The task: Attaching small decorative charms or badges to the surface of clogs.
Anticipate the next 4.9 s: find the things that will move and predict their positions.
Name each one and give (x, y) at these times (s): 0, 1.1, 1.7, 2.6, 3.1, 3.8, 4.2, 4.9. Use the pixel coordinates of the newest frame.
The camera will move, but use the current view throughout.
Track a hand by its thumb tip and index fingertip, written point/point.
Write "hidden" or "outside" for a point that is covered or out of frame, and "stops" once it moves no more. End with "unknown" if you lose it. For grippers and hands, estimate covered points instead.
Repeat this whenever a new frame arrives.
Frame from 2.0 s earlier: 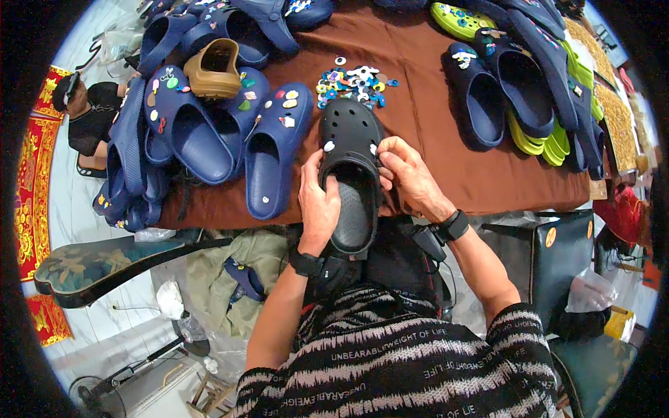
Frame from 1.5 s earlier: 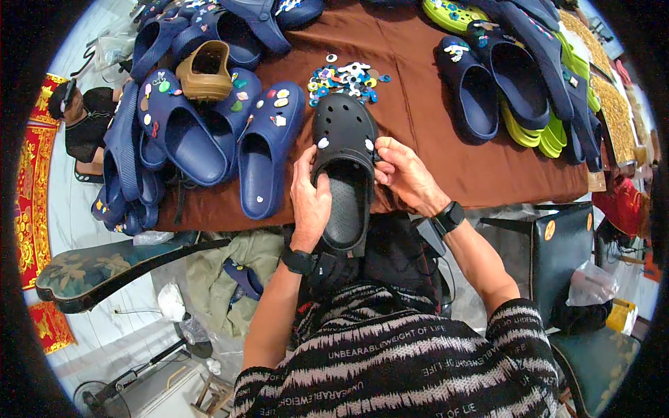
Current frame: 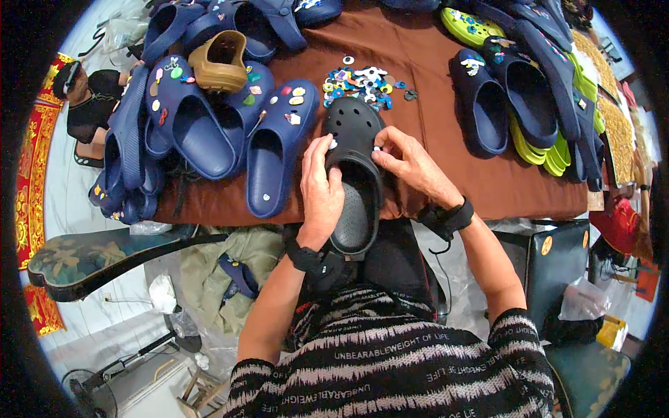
small white charm: (332, 144) hidden hidden (374, 70) hidden hidden hidden hidden
large white figure charm: hidden hidden hidden hidden (382, 58) (362, 114) (359, 109) (351, 111)
right hand: (375, 156)/(380, 149) (334, 136)/(330, 131) (326, 150)/(334, 140) (366, 74)/(375, 65) (386, 53)/(385, 51) (371, 111)/(374, 106) (374, 114)/(368, 104) (370, 120)/(368, 116)

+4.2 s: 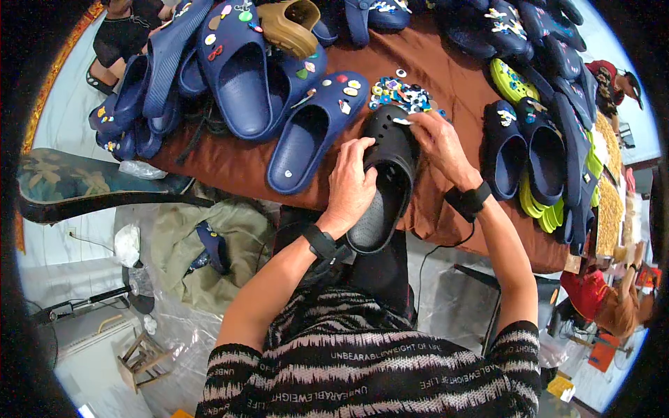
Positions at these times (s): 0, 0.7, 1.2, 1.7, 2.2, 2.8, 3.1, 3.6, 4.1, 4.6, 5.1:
large white figure charm: (401, 121) (394, 120) (398, 119) (398, 112) (394, 120) (395, 117) (398, 118) (389, 113) (388, 114) (388, 115) (383, 117)
right hand: (413, 130)/(411, 120) (408, 134)/(407, 130) (407, 125)/(408, 120) (409, 122)/(413, 121) (409, 133)/(405, 131) (408, 131)/(407, 122) (412, 135)/(406, 124) (404, 126)/(395, 114) (403, 121)/(398, 114) (383, 125)/(402, 115) (393, 129)/(391, 120)

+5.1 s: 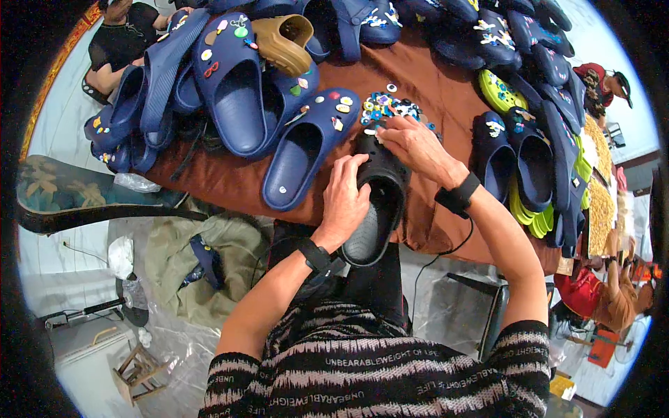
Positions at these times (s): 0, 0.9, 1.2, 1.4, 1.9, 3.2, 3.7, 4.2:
large white figure charm: (374, 133) (387, 121) (373, 125) (371, 133) (374, 134) (380, 132) stops
blue flower charm: hidden hidden hidden hidden hidden (409, 140) (396, 135) (392, 138)
right hand: (385, 144)/(382, 135) (391, 126)/(388, 122) (385, 132)/(384, 125) (386, 137)/(382, 131) (392, 146)/(381, 137) (408, 147)/(413, 138) (399, 141)/(403, 138) (399, 145)/(395, 137)

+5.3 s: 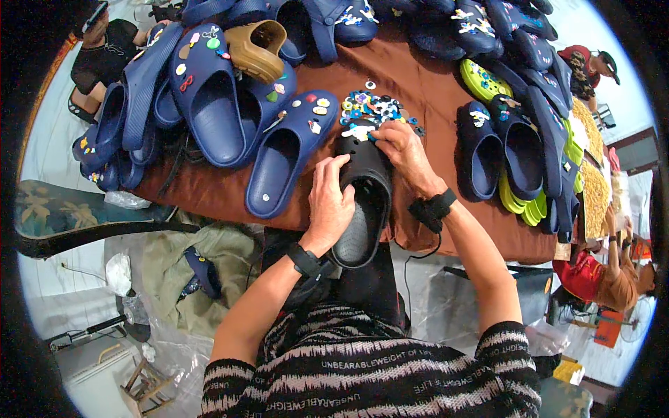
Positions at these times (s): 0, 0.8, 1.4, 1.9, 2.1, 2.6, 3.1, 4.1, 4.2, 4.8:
blue flower charm: (372, 137) (371, 135) (374, 137) (371, 133) (372, 134) (376, 130) (379, 127) (371, 136) (373, 134) (389, 125)
right hand: (378, 144)/(374, 134) (376, 141)/(374, 130) (379, 145)/(378, 137) (377, 139)/(374, 129) (376, 147)/(374, 134) (368, 146)/(370, 134) (384, 132)/(383, 126) (384, 147)/(377, 138) (383, 146)/(375, 136) (392, 129)/(391, 124)

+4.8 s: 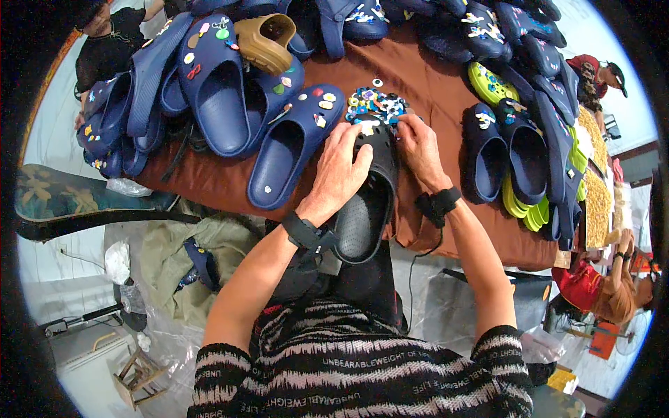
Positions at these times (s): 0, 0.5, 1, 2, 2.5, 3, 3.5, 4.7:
blue flower charm: (394, 122) (378, 131) (409, 139) (384, 144) (391, 136) (387, 142) (382, 143) hidden
left hand: (367, 148)/(360, 128) (364, 143)/(359, 125) (355, 162)/(348, 139) (358, 178)/(344, 153) (357, 179)/(346, 153) (355, 181)/(346, 153) stops
right hand: (397, 127)/(396, 122) (386, 131)/(382, 126) (414, 138)/(411, 135) (388, 156)/(387, 143) (394, 141)/(393, 135) (392, 150)/(394, 143) (388, 158)/(385, 146) (386, 132)/(387, 133)

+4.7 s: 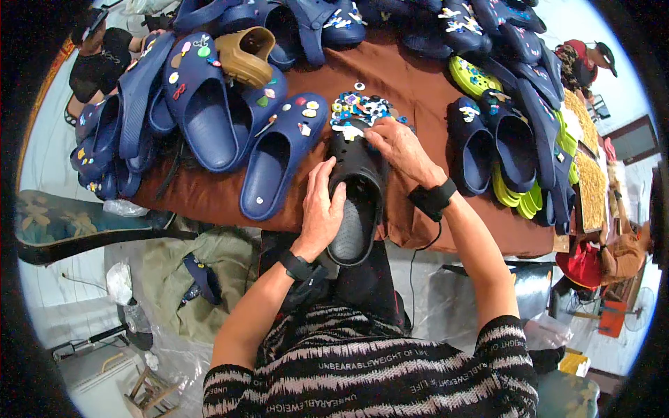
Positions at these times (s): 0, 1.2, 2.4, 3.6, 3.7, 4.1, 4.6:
small white and purple charm: hidden (408, 132) (378, 163) (375, 156) (372, 156) (384, 162) (384, 162)
small dark and white charm: hidden hidden hidden (384, 132) (383, 132) (389, 163) (378, 174)
left hand: (342, 184)/(332, 159) (338, 185)/(330, 159) (337, 185)/(330, 159) (327, 177)/(343, 163) (323, 176)/(337, 162) (345, 179)/(360, 169) (346, 180)/(362, 169)
right hand: (372, 135)/(373, 135) (406, 134)/(412, 125) (386, 182)/(379, 168) (379, 138)/(387, 136) (379, 138)/(387, 136) (385, 167)/(392, 168) (379, 179)/(385, 177)

